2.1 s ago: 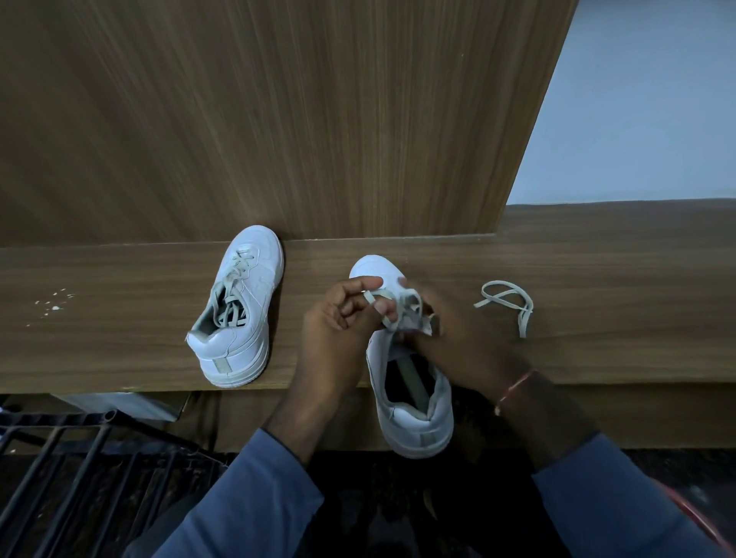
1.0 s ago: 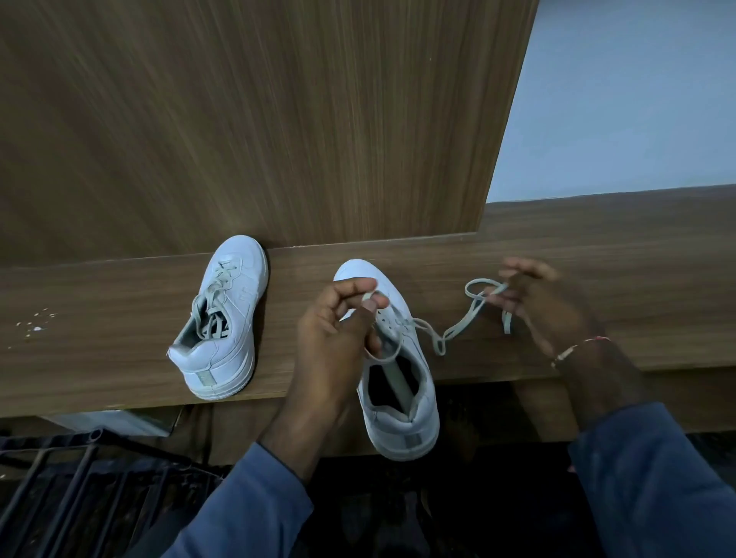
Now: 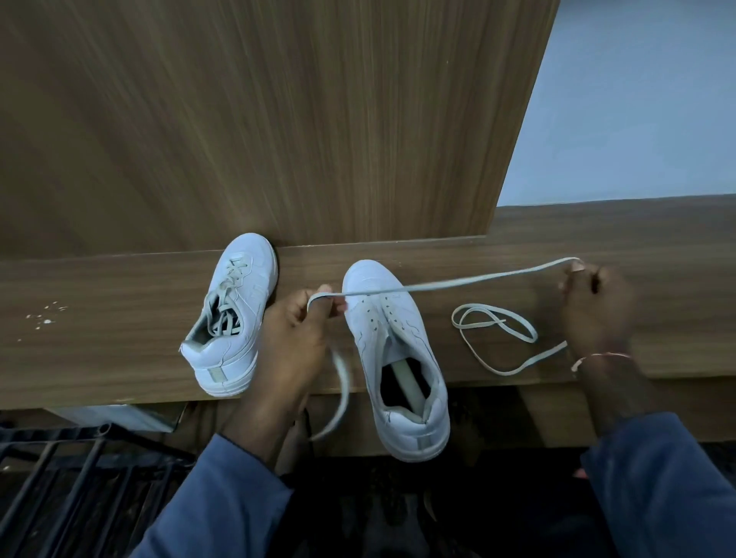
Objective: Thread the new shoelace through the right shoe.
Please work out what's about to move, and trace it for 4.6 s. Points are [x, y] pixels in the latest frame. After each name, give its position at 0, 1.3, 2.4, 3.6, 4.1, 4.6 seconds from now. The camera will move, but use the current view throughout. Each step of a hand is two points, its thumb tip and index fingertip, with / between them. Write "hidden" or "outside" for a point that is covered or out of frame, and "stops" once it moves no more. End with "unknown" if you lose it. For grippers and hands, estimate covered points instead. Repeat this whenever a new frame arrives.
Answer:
white sneaker: [396, 357] [397, 367] [382, 388] stops
white shoelace: [495, 276] [473, 288] [473, 289] [473, 289] [467, 288] [464, 286]
left hand: [328, 285]/[343, 310] [384, 325]/[380, 343] [369, 323]/[376, 336] [371, 334]/[376, 343] [342, 308]/[352, 314] [376, 362]/[356, 315]
right hand: [580, 259]/[563, 279] [384, 345]/[368, 322] [406, 327]/[401, 332] [391, 335]/[394, 340] [370, 310]/[363, 290] [390, 279]/[382, 283]

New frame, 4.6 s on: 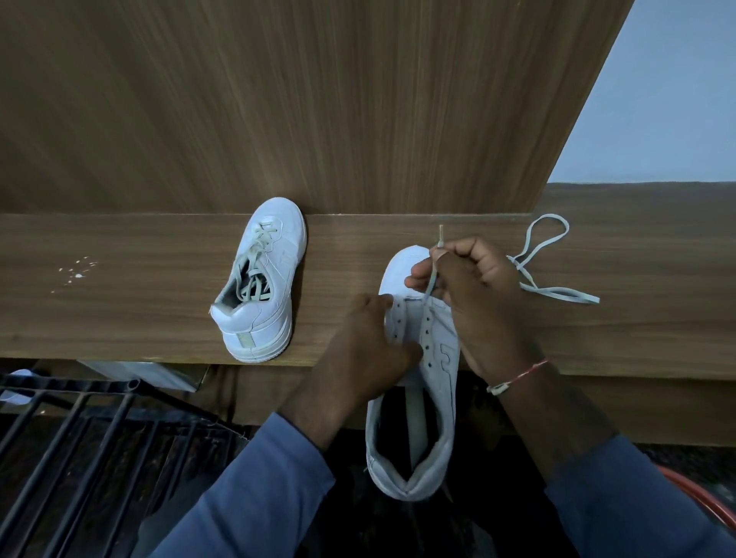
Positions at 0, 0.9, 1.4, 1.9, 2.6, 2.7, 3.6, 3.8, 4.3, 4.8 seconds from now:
white shoelace: [522, 262] [514, 267] [514, 267] [513, 268] [512, 267] [511, 271] [515, 269] [513, 261] [515, 273] [517, 286]
left hand: [413, 339]/[392, 288] [384, 306]/[401, 303] [381, 304]/[396, 310] [312, 245]/[324, 237] [355, 239]/[366, 255] [328, 216]/[336, 229] [369, 281]/[366, 307] [384, 292]/[367, 308] [395, 295]/[378, 320] [388, 300]/[365, 321]
right hand: [437, 250]/[428, 255] [408, 307]/[407, 318] [404, 303]/[398, 312] [393, 317]/[410, 283] [396, 323]/[414, 275] [400, 321]/[412, 274] [409, 302]/[424, 284] [441, 296]/[455, 307] [404, 328]/[427, 290] [398, 334]/[427, 292]

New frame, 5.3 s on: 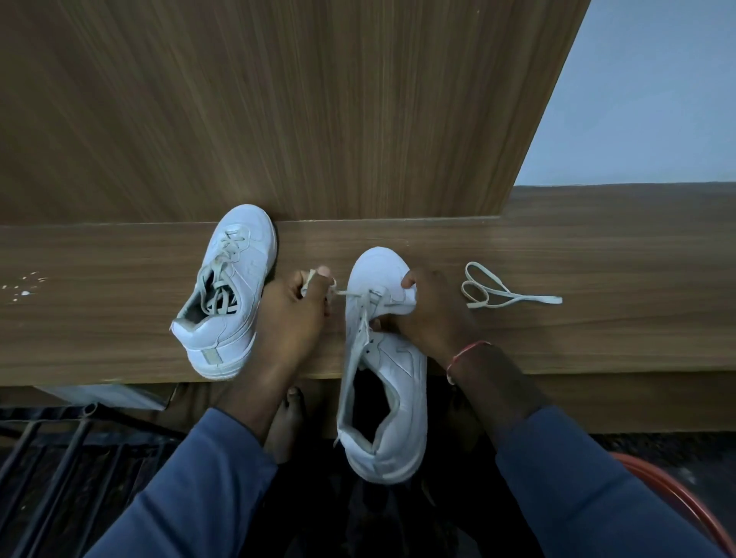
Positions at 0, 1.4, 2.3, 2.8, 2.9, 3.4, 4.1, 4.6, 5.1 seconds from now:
white sneaker: [383, 362] [379, 236] stops
white shoelace: [485, 290] [399, 264] hidden hidden hidden hidden hidden hidden hidden
left hand: [325, 262]/[333, 294] [376, 293]/[374, 300] unknown
right hand: [368, 323]/[400, 284] [394, 252]/[399, 270] unknown

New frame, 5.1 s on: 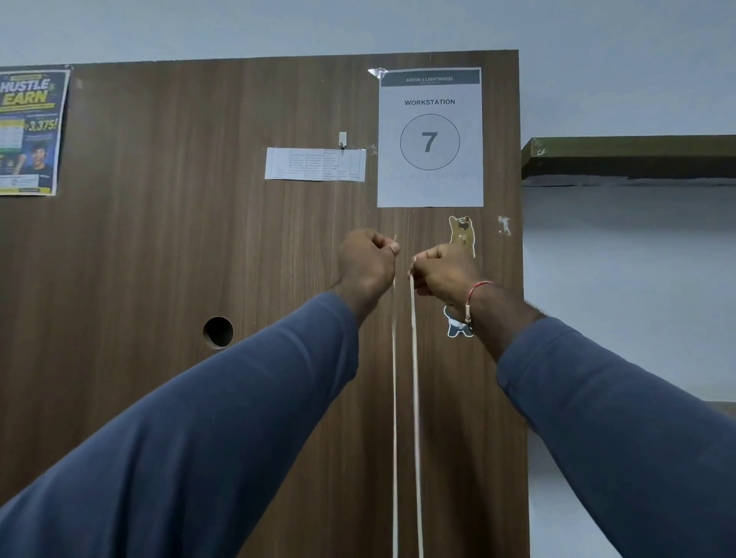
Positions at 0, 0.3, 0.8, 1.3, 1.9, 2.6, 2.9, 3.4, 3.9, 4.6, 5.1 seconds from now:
white shoelace: [416, 414] [414, 399] [403, 407] [393, 420] [386, 413] [395, 418] [391, 437] [393, 501] outside outside outside
left hand: [392, 247]/[397, 255] [397, 249]/[403, 261] [398, 259]/[402, 269] [392, 263]/[398, 280] [380, 265]/[389, 269] [394, 256]/[398, 264] [392, 249]/[398, 261] [372, 321]/[381, 332] outside outside outside
right hand: [421, 273]/[413, 278] [413, 266]/[410, 266] [405, 261]/[401, 257] [400, 276]/[381, 267] [397, 266]/[381, 261] [383, 314]/[389, 324] [390, 324]/[381, 322] [385, 351]/[380, 357] outside outside outside

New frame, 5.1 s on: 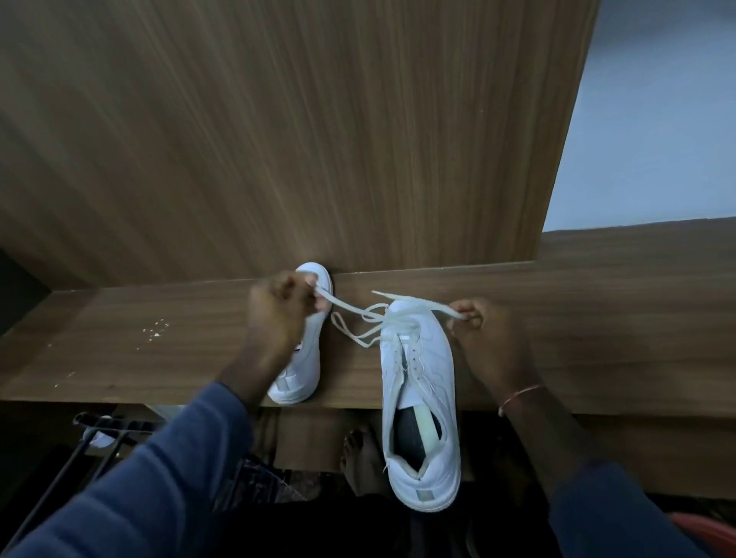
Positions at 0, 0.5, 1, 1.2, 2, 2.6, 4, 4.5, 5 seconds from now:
white shoelace: [374, 315] [382, 313] [377, 305] [377, 305] [369, 306] [398, 339] [394, 332] [421, 325] [379, 320]
left hand: [310, 278]/[318, 285] [373, 340]/[369, 335] [396, 351]/[382, 319] [398, 350]/[381, 298] [372, 342]/[372, 335] [393, 344]/[390, 342] [403, 336]/[407, 341] [406, 361]/[403, 362] [396, 357]/[402, 352]
right hand: [451, 320]/[446, 314] [438, 348]/[439, 367] [413, 352]/[389, 350] [424, 342]/[401, 344] [396, 395]/[395, 370] [411, 361]/[394, 358] [406, 352]/[397, 353] [454, 300]/[442, 303] [442, 320]/[436, 339]

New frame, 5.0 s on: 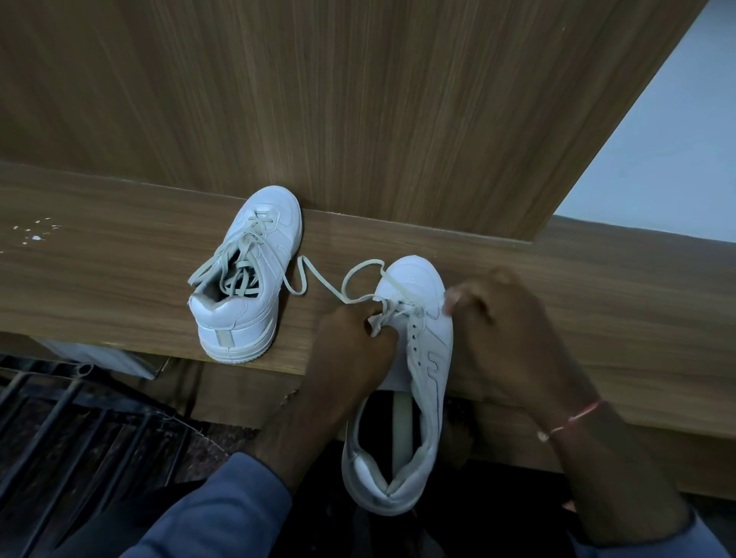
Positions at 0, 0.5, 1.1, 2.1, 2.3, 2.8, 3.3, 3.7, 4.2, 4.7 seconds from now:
white shoelace: [374, 276] [380, 291] [397, 309] [450, 287] [418, 311] [386, 314] [432, 302] [390, 306] [359, 290] [352, 307]
left hand: [383, 324]/[391, 319] [385, 325]/[397, 318] [383, 325]/[393, 329] [403, 316]/[389, 278] [439, 323]/[453, 285] [309, 285]/[315, 258] [424, 320]/[430, 310] [366, 280]/[373, 291] [299, 268]/[307, 271] [314, 278]/[323, 284]
right hand: [459, 291]/[447, 314] [432, 335]/[455, 349] [446, 333]/[473, 362] [498, 250]/[471, 287] [417, 272]/[404, 324] [522, 268]/[512, 265] [434, 256]/[387, 253] [412, 279]/[397, 295] [422, 293]/[423, 299] [441, 305]/[435, 299]

